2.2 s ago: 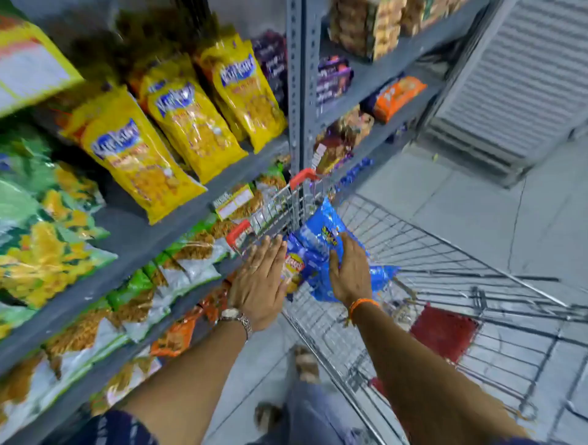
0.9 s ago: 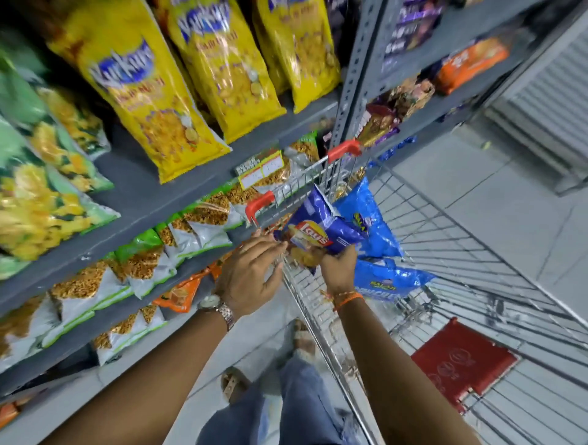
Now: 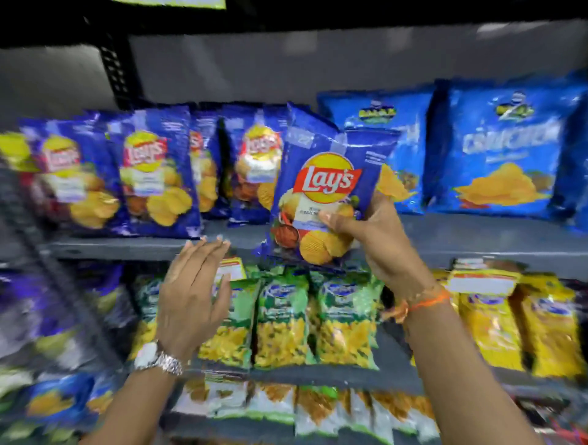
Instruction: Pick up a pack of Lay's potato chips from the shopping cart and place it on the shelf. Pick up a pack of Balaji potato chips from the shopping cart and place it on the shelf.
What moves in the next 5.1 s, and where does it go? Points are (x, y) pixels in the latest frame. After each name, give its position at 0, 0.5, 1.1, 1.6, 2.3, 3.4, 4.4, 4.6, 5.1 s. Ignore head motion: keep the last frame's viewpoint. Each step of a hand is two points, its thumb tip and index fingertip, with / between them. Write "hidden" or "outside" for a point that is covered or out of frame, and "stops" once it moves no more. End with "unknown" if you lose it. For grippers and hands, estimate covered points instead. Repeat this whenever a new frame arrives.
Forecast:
dark blue Lay's chips pack: (324, 191) (254, 174) (258, 180) stops
blue Balaji Crunchem chips pack: outside outside outside outside outside outside (538, 173) (540, 167) (529, 168)
left hand: (222, 269)/(222, 242) (181, 257)/(184, 238) (179, 254)/(185, 238) (417, 345)/(423, 331) outside outside (410, 255)/(405, 236) (410, 255)/(408, 238) (411, 254)/(410, 237)
right hand: (321, 221)/(327, 194) (253, 195)/(268, 175) (280, 189)/(305, 171) (484, 272)/(500, 261) outside outside (582, 151)/outside (576, 153)/outside (586, 143)/(582, 176)

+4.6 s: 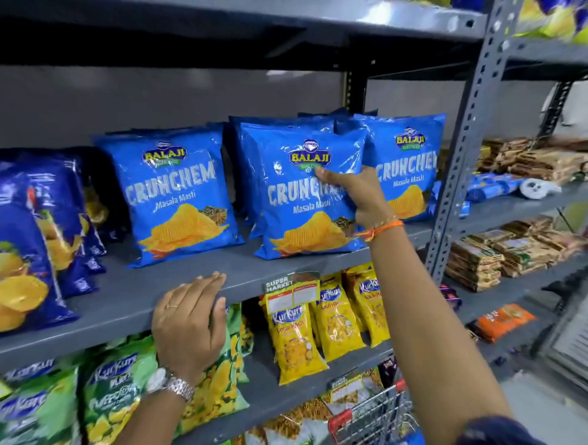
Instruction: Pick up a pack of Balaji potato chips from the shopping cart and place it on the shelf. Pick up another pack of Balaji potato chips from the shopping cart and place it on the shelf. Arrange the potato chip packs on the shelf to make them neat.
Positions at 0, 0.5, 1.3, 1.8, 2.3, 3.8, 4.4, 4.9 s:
blue Balaji Crunchem chips pack: outside outside outside outside outside (185, 206) (171, 210) (173, 214)
left hand: (216, 295)/(218, 276) (217, 293)/(220, 274) outside/(374, 440) outside outside (131, 331)/(121, 306) (139, 333)/(124, 308) (200, 315)/(194, 294)
right hand: (320, 177)/(335, 175) (324, 169)/(338, 192) outside outside outside (211, 209)/(219, 196) (211, 216)/(237, 196) (314, 210)/(349, 193)

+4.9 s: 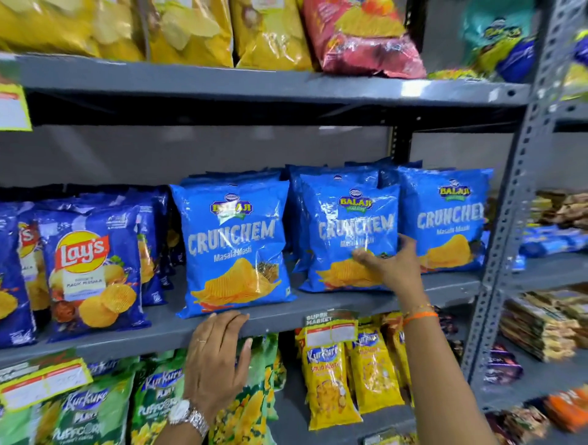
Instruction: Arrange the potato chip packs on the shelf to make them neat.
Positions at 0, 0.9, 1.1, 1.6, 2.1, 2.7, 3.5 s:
blue Balaji Crunchem chips pack: (234, 246) (234, 246) (234, 246) (235, 244) (242, 241) (247, 240) (247, 240)
left hand: (246, 338)/(242, 319) (248, 338)/(241, 318) (244, 343)/(241, 316) (207, 349)/(210, 319) (209, 349)/(211, 319) outside/(1, 340) outside
right hand: (356, 252)/(391, 238) (358, 252)/(385, 215) (347, 248)/(401, 210) (235, 267)/(276, 232) (245, 269)/(281, 233) (99, 293)/(156, 249) (78, 292)/(122, 265)

